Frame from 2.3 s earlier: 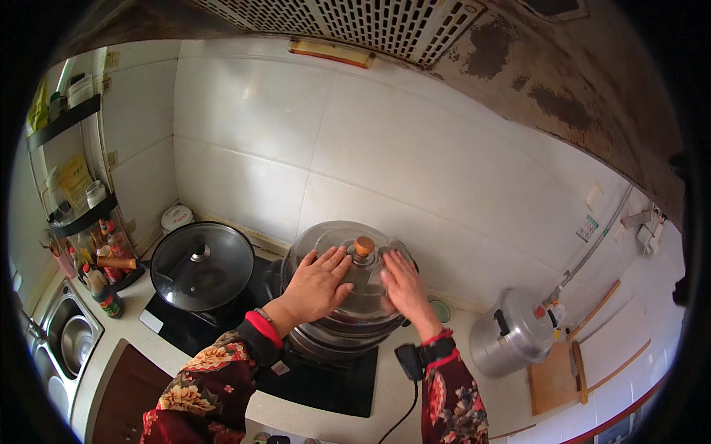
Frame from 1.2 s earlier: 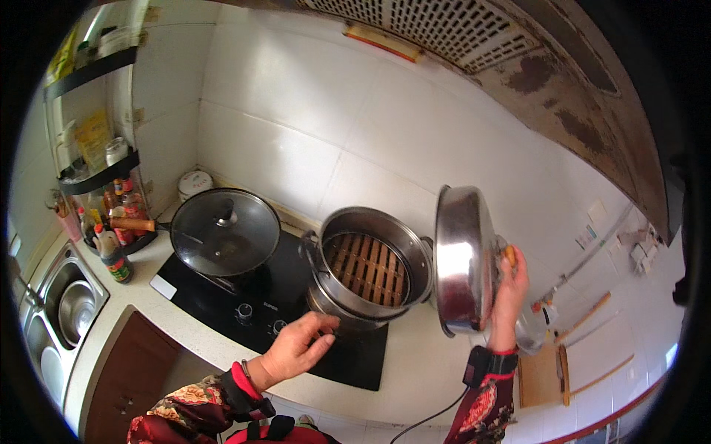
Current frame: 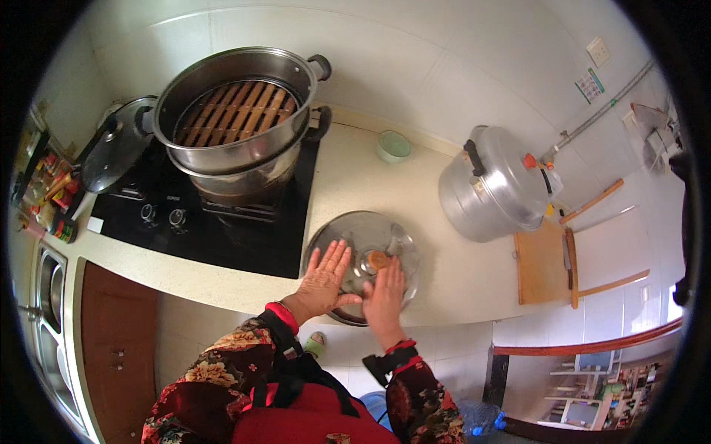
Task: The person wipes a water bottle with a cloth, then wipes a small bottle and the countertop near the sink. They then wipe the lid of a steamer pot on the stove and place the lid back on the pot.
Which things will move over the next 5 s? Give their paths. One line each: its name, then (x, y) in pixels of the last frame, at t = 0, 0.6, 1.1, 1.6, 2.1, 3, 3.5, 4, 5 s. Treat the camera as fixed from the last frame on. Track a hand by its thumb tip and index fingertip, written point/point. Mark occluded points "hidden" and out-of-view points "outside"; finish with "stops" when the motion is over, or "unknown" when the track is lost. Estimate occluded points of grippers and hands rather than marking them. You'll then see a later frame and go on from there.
steel steamer lid with wooden knob: (362, 266) (362, 266) (362, 266) (362, 266) (362, 266) (362, 266) (367, 262) (365, 261) (377, 267)
gray cloth: (396, 258) (399, 229) (387, 250) (381, 272) (393, 222) (351, 261) (357, 225) (341, 244) (368, 226)
left hand: (360, 300)/(350, 251) (358, 304)/(351, 256) (349, 306)/(344, 257) (351, 300)/(342, 253) (355, 297)/(344, 251) (362, 305)/(362, 269) (366, 260)/(370, 235) (354, 290)/(357, 257) (369, 266)/(385, 244)
right hand: (369, 285)/(389, 261) (393, 254)/(400, 229) (378, 292)/(381, 260) (372, 307)/(375, 273) (384, 263)/(395, 233) (375, 260)/(379, 240) (368, 258)/(369, 246) (360, 262)/(373, 243) (381, 271)/(388, 249)

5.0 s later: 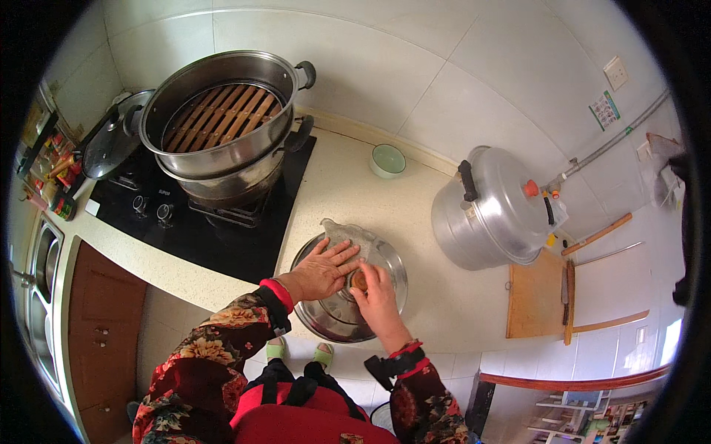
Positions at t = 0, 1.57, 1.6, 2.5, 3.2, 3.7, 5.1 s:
steel steamer lid with wooden knob: (350, 284) (355, 286) (355, 287) (354, 283) (356, 278) (361, 270) (365, 269)
gray cloth: (345, 241) (352, 249) (354, 245) (331, 248) (315, 258) (336, 225) (346, 235)
left hand: (343, 282)/(361, 261) (346, 289)/(361, 273) (347, 288)/(362, 272) (329, 278)/(331, 248) (330, 301)/(330, 269) (342, 241)/(336, 219) (361, 272)/(363, 243)
right hand: (353, 289)/(362, 267) (356, 292)/(363, 274) (356, 292)/(363, 273) (356, 287)/(364, 271) (363, 279)/(371, 265) (366, 270)/(377, 257) (375, 268)/(385, 253)

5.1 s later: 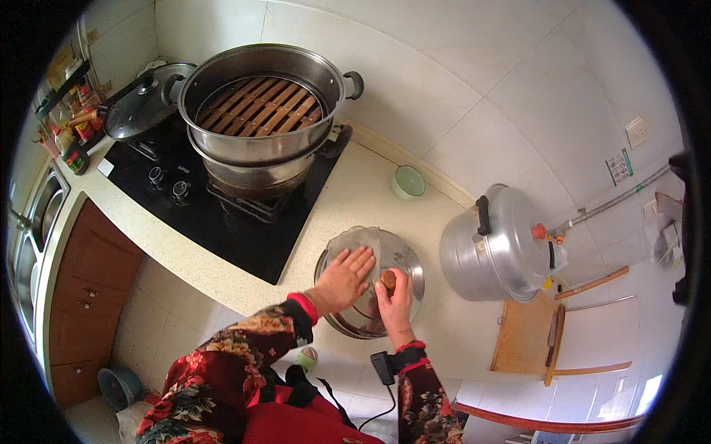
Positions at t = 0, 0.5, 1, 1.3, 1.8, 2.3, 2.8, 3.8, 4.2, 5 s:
gray cloth: (358, 246) (343, 262) (346, 246) (336, 257) (328, 240) (316, 295) (337, 246) (368, 246) (331, 282) (340, 288)
left hand: (366, 285)/(373, 257) (354, 309)/(354, 278) (360, 271)/(361, 243) (349, 296)/(346, 264) (340, 258)/(333, 239) (341, 316)/(318, 286) (356, 268)/(347, 242) (381, 273)/(387, 250) (345, 326)/(346, 294) (349, 336)/(357, 307)
right hand: (380, 283)/(392, 270) (372, 285)/(390, 275) (372, 285)/(389, 276) (373, 283)/(393, 275) (373, 277)/(394, 276) (378, 279)/(398, 278) (384, 299)/(397, 279) (380, 293)/(395, 277) (373, 286)/(390, 281) (370, 286)/(382, 272)

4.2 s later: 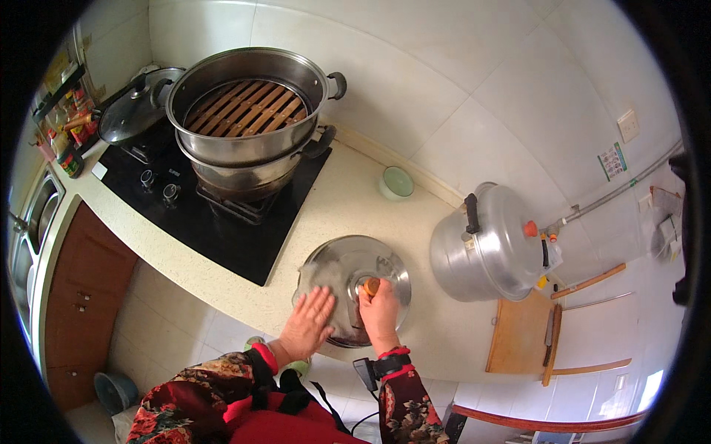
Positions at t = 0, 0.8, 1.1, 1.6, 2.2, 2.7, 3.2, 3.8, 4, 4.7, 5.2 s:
gray cloth: (318, 283) (327, 289) (320, 283) (321, 246) (308, 275) (341, 267) (337, 271) (330, 303) (318, 268) (308, 278) (316, 263)
left hand: (333, 327)/(333, 294) (337, 337)/(344, 308) (338, 325)/(339, 300) (336, 269)/(316, 239) (336, 304)/(305, 271) (352, 309)/(358, 281) (347, 314)/(356, 285) (332, 342)/(343, 312) (332, 308)/(326, 276) (338, 303)/(314, 276) (341, 289)/(322, 261)
right hand: (361, 287)/(378, 281) (358, 286)/(370, 272) (356, 286)/(369, 273) (358, 277)/(374, 267) (360, 278)/(379, 272) (359, 293)/(376, 281) (360, 290)/(375, 283) (365, 288)/(377, 282) (366, 287)/(379, 281) (372, 286)/(388, 283) (370, 294)/(386, 278)

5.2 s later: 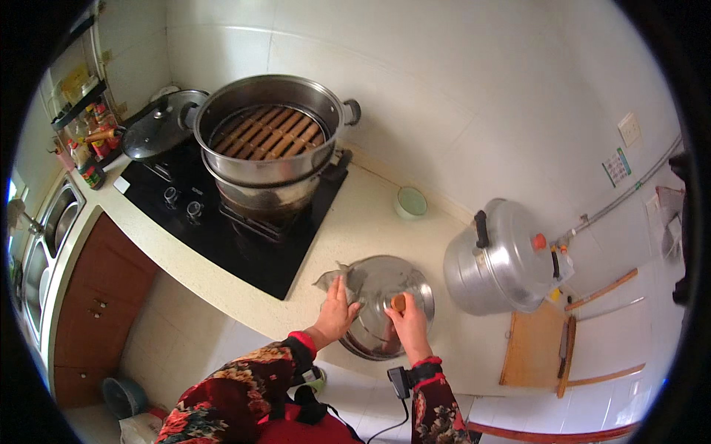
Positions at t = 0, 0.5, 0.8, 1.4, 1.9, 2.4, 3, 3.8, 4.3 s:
gray cloth: (336, 281) (334, 275) (337, 274) (351, 295) (363, 312) (360, 275) (352, 318) (334, 298) (350, 269)
left hand: (359, 306)/(341, 279) (353, 297)/(337, 273) (359, 300)/(347, 274) (370, 336)/(372, 306) (376, 354)/(381, 323) (367, 306)/(369, 277) (357, 352)/(367, 322) (358, 321)/(334, 295) (362, 285)/(350, 265)
right hand: (387, 311)/(403, 296) (384, 308)/(401, 305) (386, 317)/(399, 294) (384, 311)/(398, 295) (385, 300)/(396, 289) (384, 292)/(396, 285) (384, 296)/(398, 291) (392, 296)/(404, 294) (399, 295)/(413, 283)

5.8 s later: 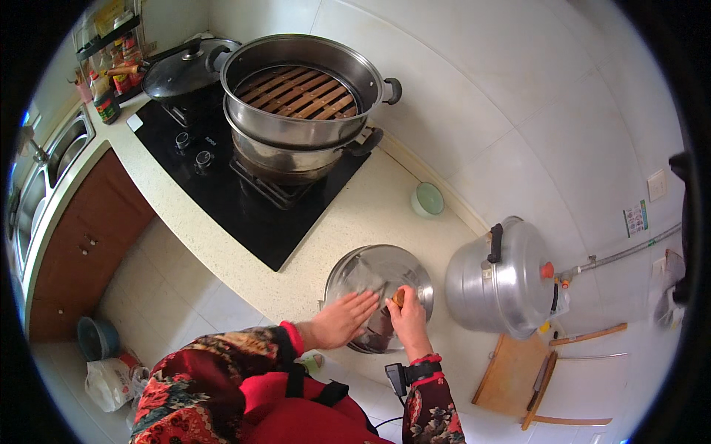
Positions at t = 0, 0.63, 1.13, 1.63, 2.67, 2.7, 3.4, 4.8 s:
steel steamer lid with wooden knob: (380, 297) (379, 298) (379, 301) (377, 301) (376, 302) (378, 302) (377, 301) (365, 297)
gray cloth: hidden (358, 244) (361, 264) (353, 296) (377, 259) (378, 257) (329, 275) (313, 266)
right hand: (387, 300)/(401, 289) (389, 298)/(401, 289) (389, 302)/(401, 292) (384, 303)/(397, 294) (380, 304)/(393, 295) (381, 304)/(394, 295) (382, 303)/(396, 294) (356, 289)/(373, 288)

